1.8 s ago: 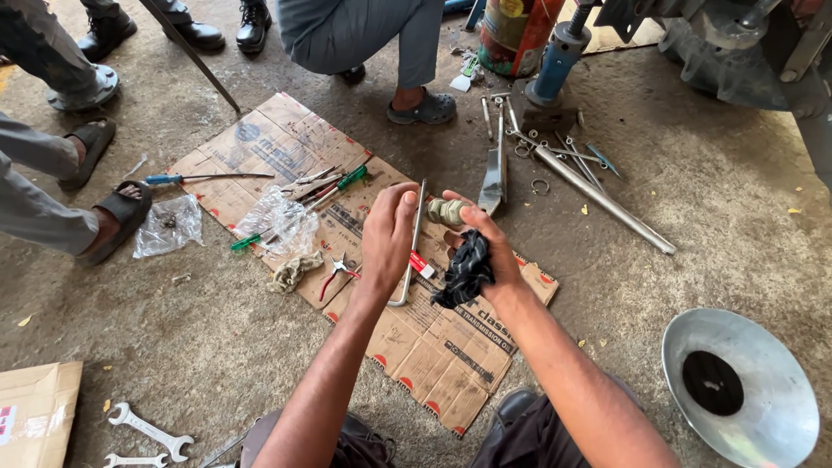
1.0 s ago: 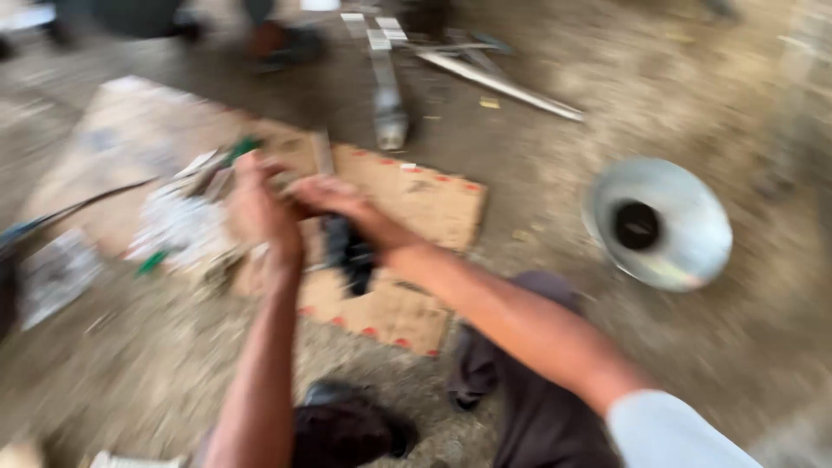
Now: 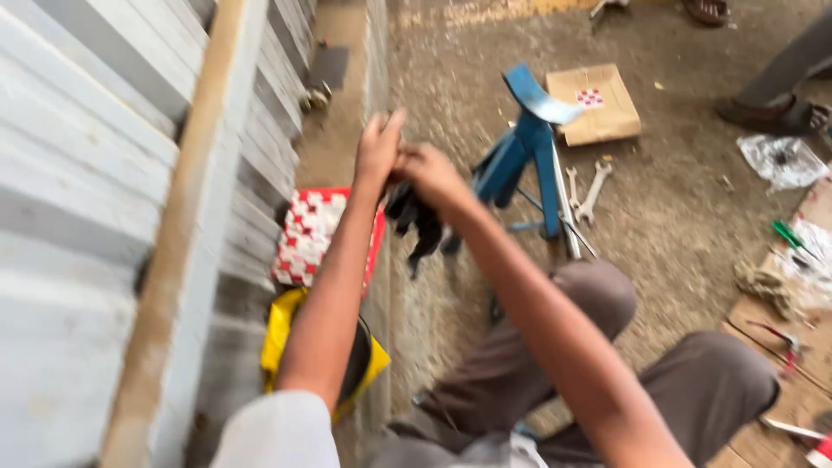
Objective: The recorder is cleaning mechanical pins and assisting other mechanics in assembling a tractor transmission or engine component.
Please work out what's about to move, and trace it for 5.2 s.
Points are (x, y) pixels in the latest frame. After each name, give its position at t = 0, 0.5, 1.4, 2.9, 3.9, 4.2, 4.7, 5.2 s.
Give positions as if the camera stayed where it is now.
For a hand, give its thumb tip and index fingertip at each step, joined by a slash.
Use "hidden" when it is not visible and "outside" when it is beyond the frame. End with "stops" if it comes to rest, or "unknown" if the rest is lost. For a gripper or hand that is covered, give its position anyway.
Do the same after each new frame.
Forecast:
stack of metal nuts: (528, 166) (339, 136) hidden hidden hidden hidden hidden hidden
black striped rag: (416, 218) (379, 206) outside hidden hidden hidden hidden outside
left hand: (399, 113)/(394, 130) (342, 142)/(335, 138) outside outside outside outside outside outside
right hand: (392, 163)/(382, 160) (362, 162)/(364, 155) outside outside outside outside outside outside

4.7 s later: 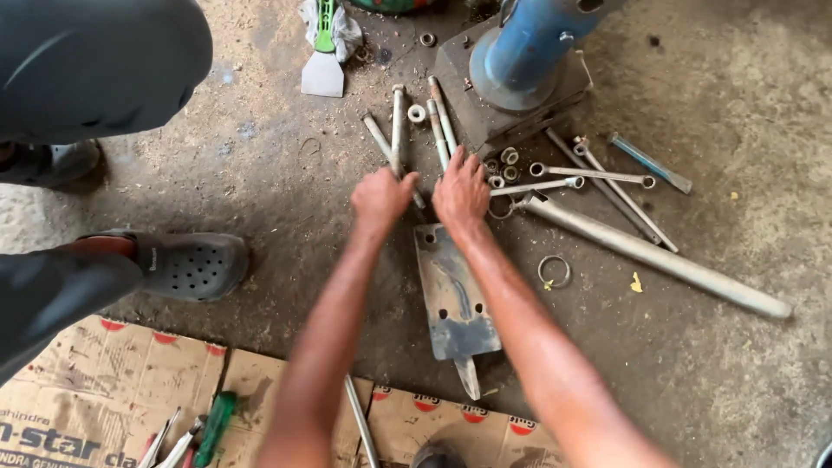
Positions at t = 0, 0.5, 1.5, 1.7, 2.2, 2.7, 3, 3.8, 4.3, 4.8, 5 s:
black striped rag: hidden (496, 258) outside outside outside outside outside outside (824, 463) outside outside
long steel bolt: (391, 159) (392, 164) outside outside outside outside outside outside outside outside outside
long steel bolt: (397, 133) (408, 182) outside outside outside outside outside outside outside outside outside
long steel bolt: (438, 137) (471, 176) outside outside outside outside outside outside outside outside outside
long steel bolt: (445, 120) (473, 155) outside outside outside outside outside outside outside outside outside
left hand: (415, 177)/(394, 191) (405, 185)/(404, 210) outside outside outside outside outside outside outside outside outside
right hand: (443, 178)/(464, 147) (469, 225)/(464, 216) outside outside outside outside outside outside outside outside outside

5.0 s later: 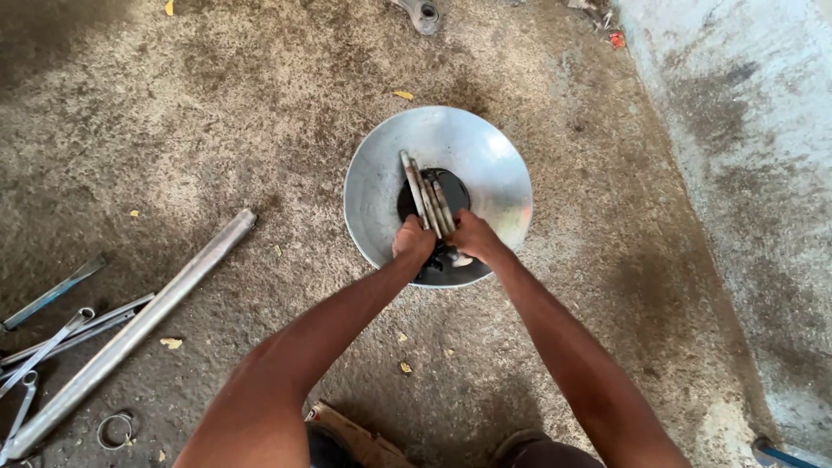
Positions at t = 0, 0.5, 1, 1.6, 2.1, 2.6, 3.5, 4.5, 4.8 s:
black striped rag: (433, 261) (412, 266) (407, 260) (401, 261) (408, 263) (406, 266) (422, 265) (432, 266) (437, 268)
long steel bolt: (413, 191) (423, 207) (416, 210) (414, 211) (418, 207) (408, 209) (424, 213) (436, 215) (434, 216)
long steel bolt: (425, 199) (433, 207) (423, 210) (420, 211) (428, 209) (438, 222) (436, 214) (446, 213) (445, 211)
long steel bolt: (435, 207) (443, 223) (441, 190) (447, 200) (450, 201) (452, 199) (446, 212) (457, 217) (454, 214)
long steel bolt: (445, 207) (451, 220) (447, 191) (458, 203) (461, 206) (463, 203) (455, 210) (466, 211) (461, 212)
left hand: (433, 226)/(423, 221) (440, 234)/(437, 247) (418, 243)/(405, 238) (412, 243)/(401, 240) (420, 249)/(409, 246) (418, 233)/(401, 226) (436, 241)/(420, 239) (453, 245)/(435, 246) (454, 245)/(432, 244)
right hand: (446, 236)/(451, 224) (450, 241)/(448, 237) (464, 243)/(454, 197) (478, 239)/(459, 207) (473, 256)/(462, 212) (469, 257)/(465, 211) (454, 238)/(466, 227) (465, 238)/(474, 229) (459, 244)/(468, 237)

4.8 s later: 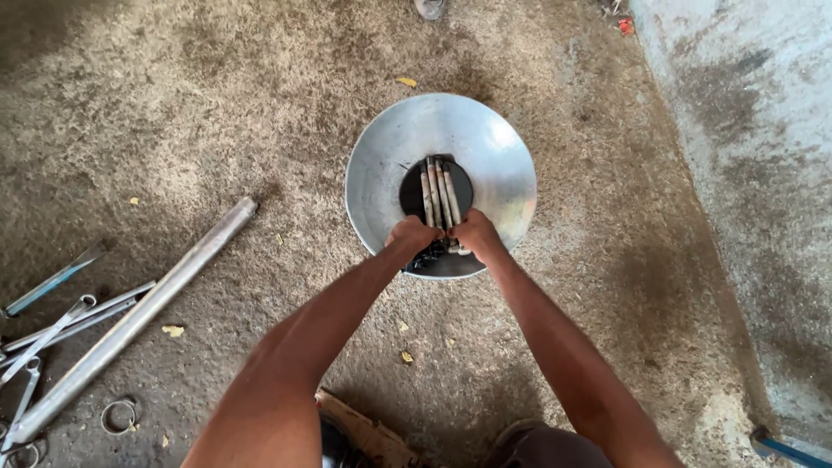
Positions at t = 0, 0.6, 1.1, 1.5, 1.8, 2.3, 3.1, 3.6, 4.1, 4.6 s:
black striped rag: (426, 256) (432, 259) (432, 259) (431, 259) (422, 254) (434, 257) (421, 259) (409, 264) (410, 264) (400, 266)
long steel bolt: (426, 203) (430, 204) (429, 203) (423, 201) (424, 192) (419, 199) (407, 199) (394, 204) stops
long steel bolt: (435, 199) (438, 202) (438, 200) (434, 199) (434, 196) (429, 195) (419, 200) (407, 206) stops
long steel bolt: (445, 202) (448, 205) (446, 204) (442, 199) (443, 194) (439, 202) (429, 205) (419, 212) (415, 211) (420, 223)
long steel bolt: (452, 200) (459, 205) (455, 205) (450, 194) (453, 190) (451, 199) (439, 201) (429, 209) (423, 205) (425, 220)
left hand: (444, 234)/(422, 231) (447, 238)/(422, 231) (447, 233)/(427, 230) (439, 231)/(420, 225) (426, 227)/(416, 214) (441, 227)/(428, 227) (425, 232)/(416, 230) (412, 244)/(404, 240) (414, 244)/(403, 239) (414, 244)/(397, 239)
right hand: (449, 232)/(458, 226) (451, 239)/(464, 224) (453, 236)/(465, 222) (450, 227)/(459, 214) (447, 228)/(456, 229) (452, 241)/(459, 239) (442, 252)/(447, 250) (432, 260)/(438, 258) (434, 252)/(436, 256) (434, 239)/(434, 229)

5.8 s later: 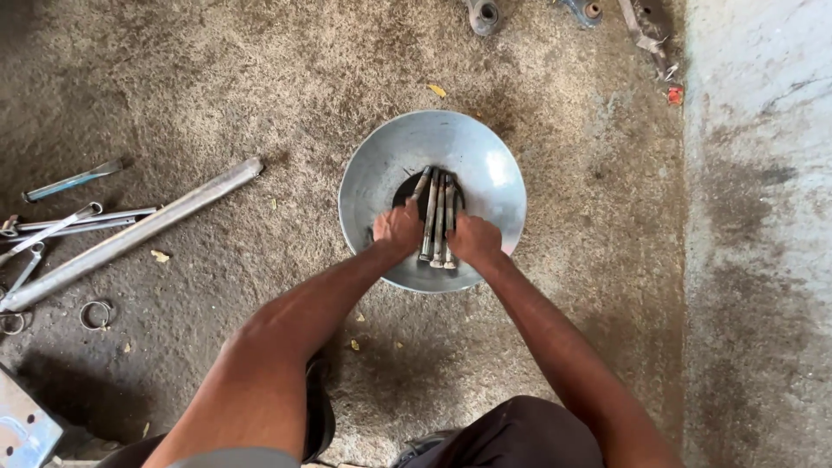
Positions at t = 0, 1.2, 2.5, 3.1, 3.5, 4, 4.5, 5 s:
black striped rag: (372, 238) (417, 279) outside (532, 385) (566, 377) (357, 447) outside hidden
long steel bolt: (419, 191) (428, 226) outside (579, 301) (617, 296) hidden hidden hidden
long steel bolt: (429, 216) (437, 225) outside (601, 302) (648, 296) hidden hidden hidden
long steel bolt: (439, 221) (444, 228) outside (617, 307) (660, 308) hidden hidden hidden
long steel bolt: (450, 220) (454, 230) outside (623, 309) (672, 317) hidden hidden hidden
left hand: (424, 229)/(411, 221) (442, 255)/(433, 256) outside (545, 349)/(553, 323) (567, 335)/(581, 317) (344, 351)/(341, 353) outside unknown
right hand: (449, 235)/(458, 227) (448, 252)/(449, 251) outside (563, 351)/(604, 338) (601, 336)/(608, 333) outside outside unknown

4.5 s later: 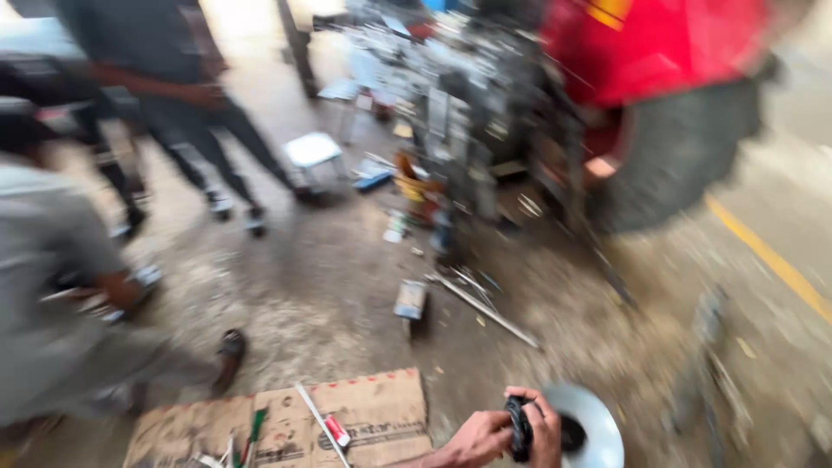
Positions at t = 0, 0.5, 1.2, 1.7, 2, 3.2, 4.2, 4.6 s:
black striped rag: (519, 428) (406, 344) (279, 318) (212, 362) (218, 269) (182, 231) (222, 167) (212, 157)
left hand: (518, 433)/(511, 433) (394, 359)/(407, 337) (261, 348)/(273, 321) (193, 311)/(221, 297) (209, 287)/(224, 272) (165, 197)/(171, 185) (202, 172)/(215, 173) (191, 150)/(206, 153)
right hand: (530, 405)/(513, 391) (403, 345)/(401, 319) (286, 305)/(274, 290) (204, 346)/(184, 323) (216, 267)/(207, 252) (176, 216)/(161, 200) (238, 140)/(232, 134) (243, 152)/(241, 151)

